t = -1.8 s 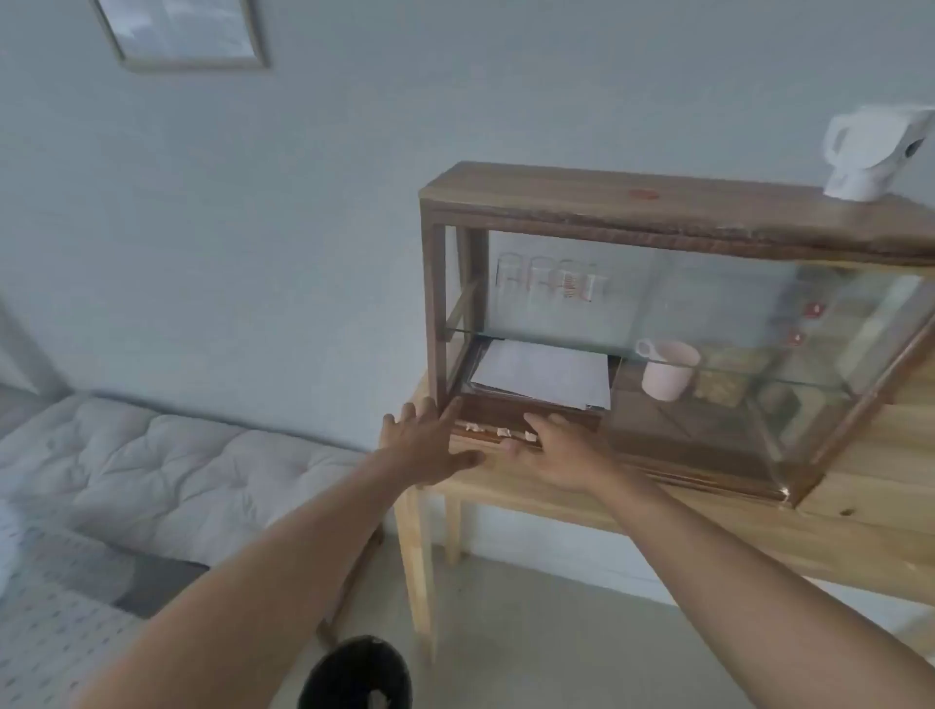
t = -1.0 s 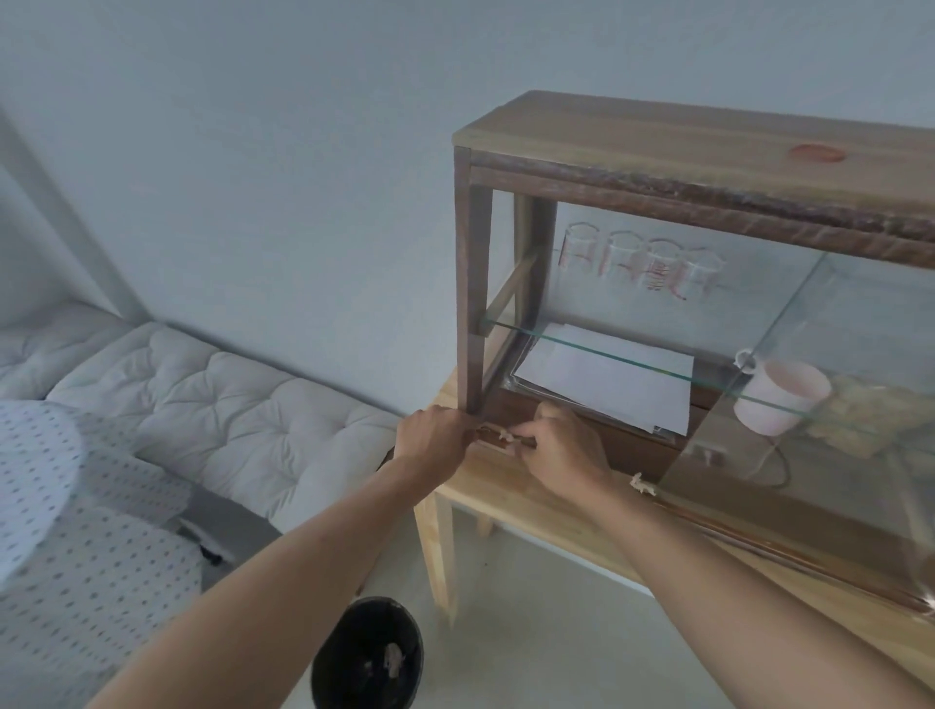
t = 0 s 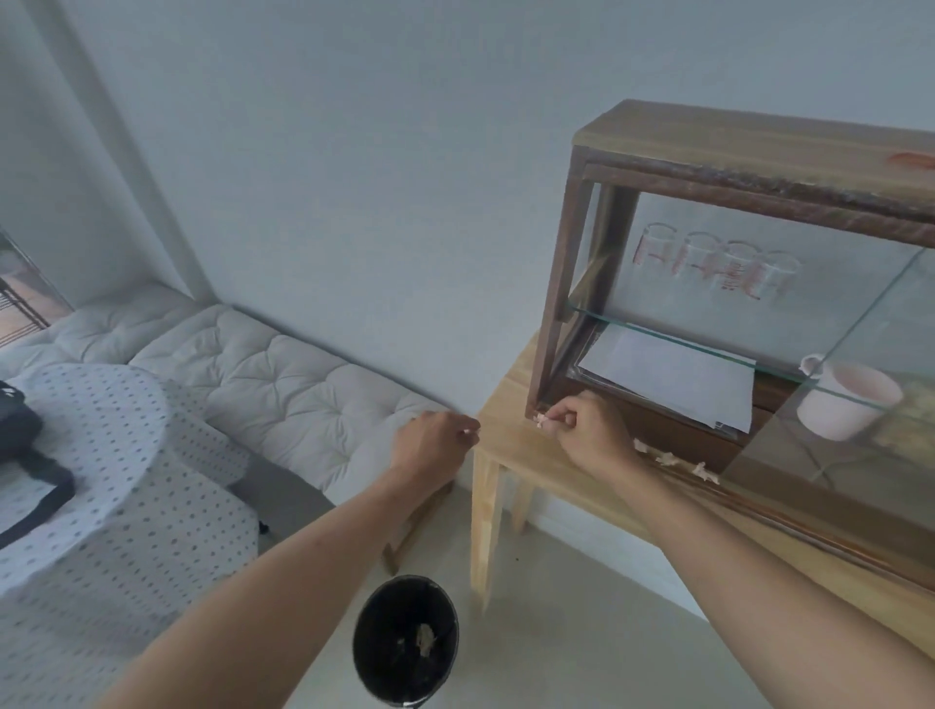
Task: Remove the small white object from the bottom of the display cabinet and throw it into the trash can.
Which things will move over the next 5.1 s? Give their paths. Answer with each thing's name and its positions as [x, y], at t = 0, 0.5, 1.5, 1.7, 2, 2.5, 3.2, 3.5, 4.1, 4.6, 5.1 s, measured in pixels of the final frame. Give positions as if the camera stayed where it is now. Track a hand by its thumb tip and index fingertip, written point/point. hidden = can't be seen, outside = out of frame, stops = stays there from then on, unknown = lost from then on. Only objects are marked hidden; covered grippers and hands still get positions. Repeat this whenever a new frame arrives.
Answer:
small white scrap: [467, 431] [401, 464] [371, 598] [373, 614] [375, 619] hidden hidden hidden hidden hidden hidden
small white scrap: [541, 420] [441, 476] [404, 602] [402, 613] [396, 629] hidden hidden hidden hidden hidden hidden
left hand: [472, 425]/[477, 418] [393, 459]/[399, 455] [363, 597]/[369, 591] [365, 614]/[371, 608] [371, 627]/[369, 601] [366, 613]/[356, 586] [440, 486]/[422, 442] [513, 449]/[497, 406] [615, 441]/[608, 412] [609, 434]/[609, 424] [602, 434]/[592, 438]
right hand: [545, 426]/[547, 427] [443, 479]/[451, 481] [406, 605]/[412, 605] [405, 615]/[410, 617] [403, 613]/[410, 599] [416, 605]/[427, 585] [486, 508]/[507, 480] [561, 469]/[580, 445] [635, 455]/[649, 442] [638, 448]/[639, 441] [631, 454]/[631, 456]

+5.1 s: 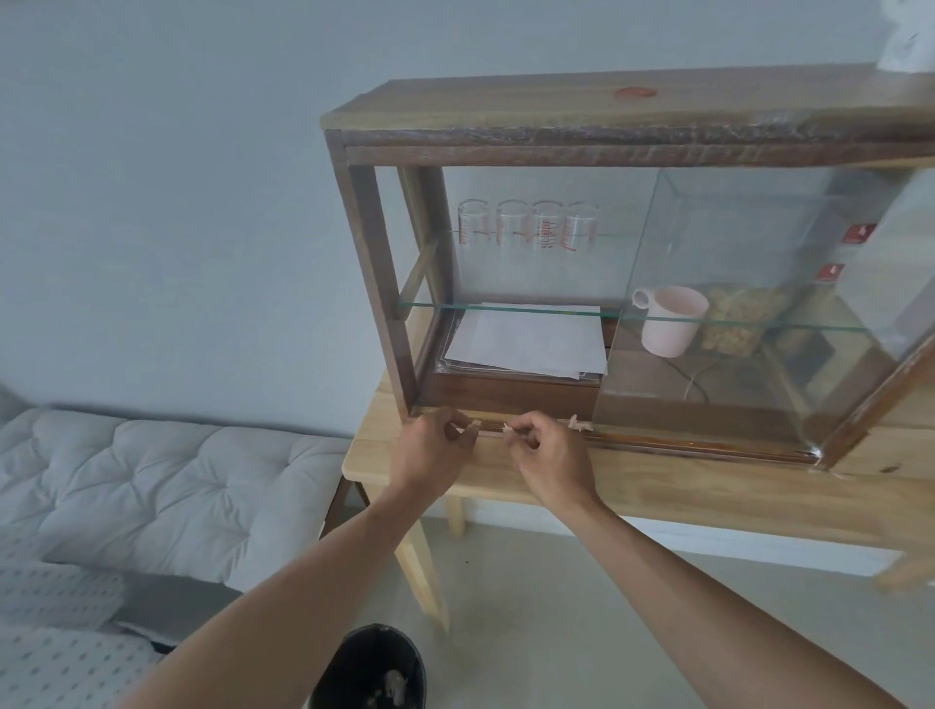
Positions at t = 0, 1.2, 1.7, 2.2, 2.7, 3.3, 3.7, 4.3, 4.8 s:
small white scrap: [473, 425] [292, 670] [319, 702] hidden hidden hidden hidden hidden hidden
small white scrap: [507, 427] [323, 643] [348, 682] hidden hidden hidden hidden hidden hidden
left hand: [475, 422]/[468, 429] [287, 671]/[289, 678] [315, 700]/[317, 708] outside/[308, 688] [322, 653]/[310, 625] [393, 516]/[379, 483] [478, 453]/[465, 422] [544, 432]/[539, 406] [541, 425]/[540, 418]
right hand: [507, 431]/[508, 433] [318, 646]/[322, 651] [346, 684]/[349, 686] [357, 682]/[361, 666] [371, 643]/[382, 621] [444, 522]/[451, 503] [535, 461]/[540, 445] [572, 432]/[575, 408] [577, 432]/[573, 427]

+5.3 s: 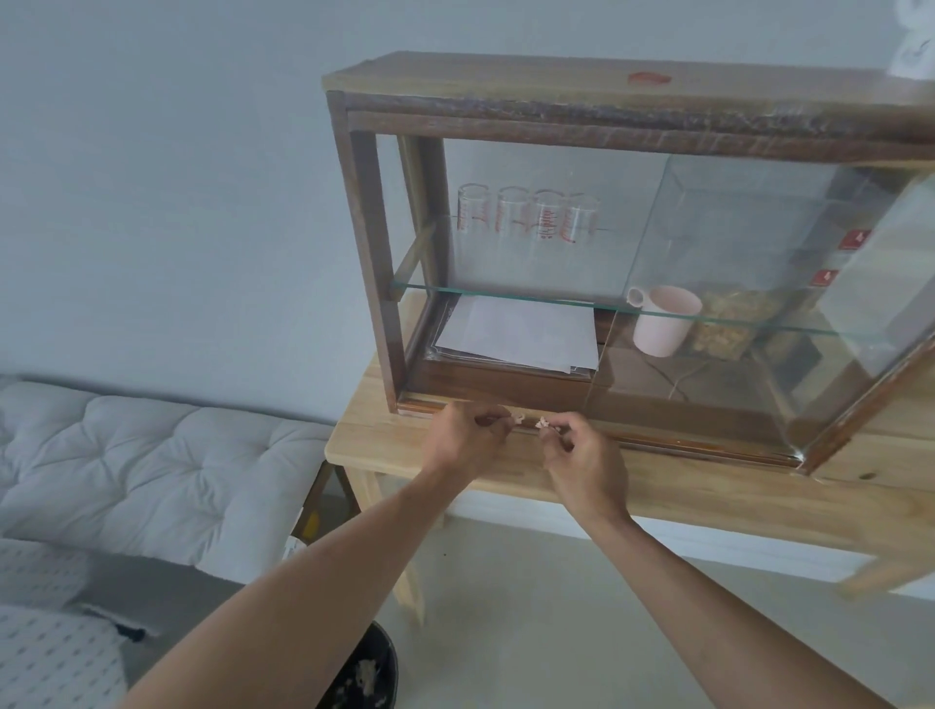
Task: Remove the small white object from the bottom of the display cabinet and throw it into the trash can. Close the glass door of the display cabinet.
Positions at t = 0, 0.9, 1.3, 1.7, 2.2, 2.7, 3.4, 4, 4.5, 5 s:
small white scrap: [519, 420] [262, 549] [221, 667] [266, 696] hidden hidden hidden hidden hidden hidden
small white scrap: [544, 424] [309, 526] [284, 632] [309, 658] hidden hidden hidden hidden hidden hidden
left hand: [511, 422]/[510, 419] [265, 545]/[261, 553] [215, 668]/[219, 673] [258, 700]/[265, 701] [283, 688]/[278, 678] [281, 670]/[273, 656] [307, 550]/[296, 519] [404, 422]/[381, 383] [436, 394]/[367, 312] [444, 408]/[372, 326]
right hand: [547, 427]/[543, 429] [308, 531]/[310, 533] [282, 634]/[284, 637] [310, 658]/[310, 661] [325, 656]/[327, 644] [341, 637]/[347, 624] [392, 546]/[402, 524] [570, 437]/[576, 423] [648, 412]/[676, 351] [634, 401]/[697, 329]

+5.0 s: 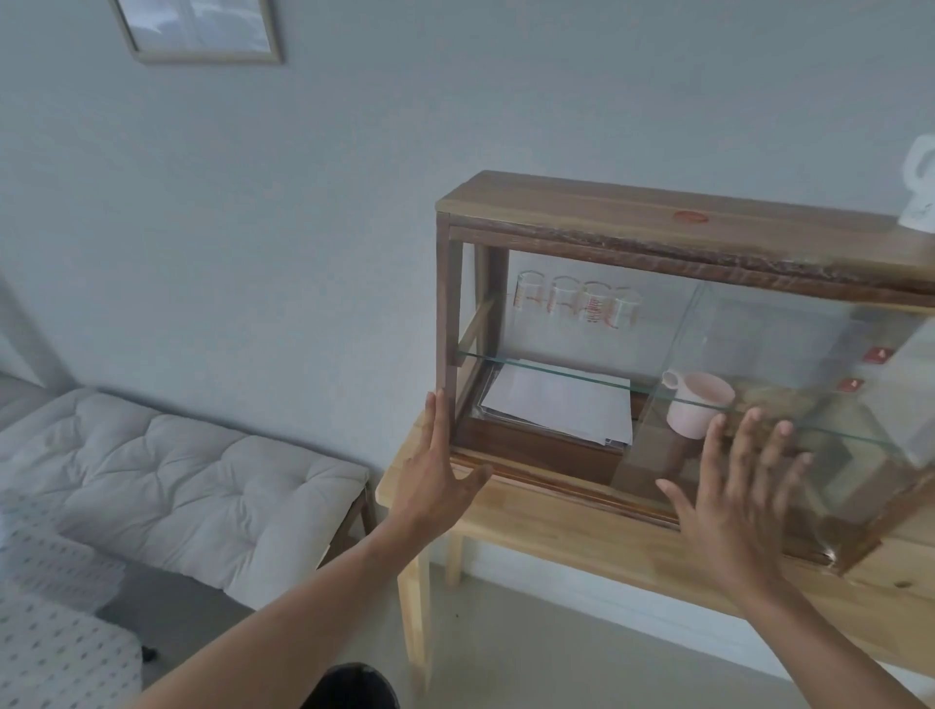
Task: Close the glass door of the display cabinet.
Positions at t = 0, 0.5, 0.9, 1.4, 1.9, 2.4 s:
sliding glass cabinet door: [782, 415] [681, 402] [623, 387] [584, 373] [561, 366] [563, 372]
left hand: [492, 466]/[440, 387] [493, 468]/[436, 390] [495, 466]/[434, 390] [494, 467]/[433, 388] [481, 467]/[431, 386] [458, 490]/[424, 408]
right hand: [667, 480]/[729, 420] [585, 457]/[629, 396] [542, 452]/[573, 385] [516, 446]/[530, 377] [509, 448]/[508, 378] [506, 473]/[516, 405]

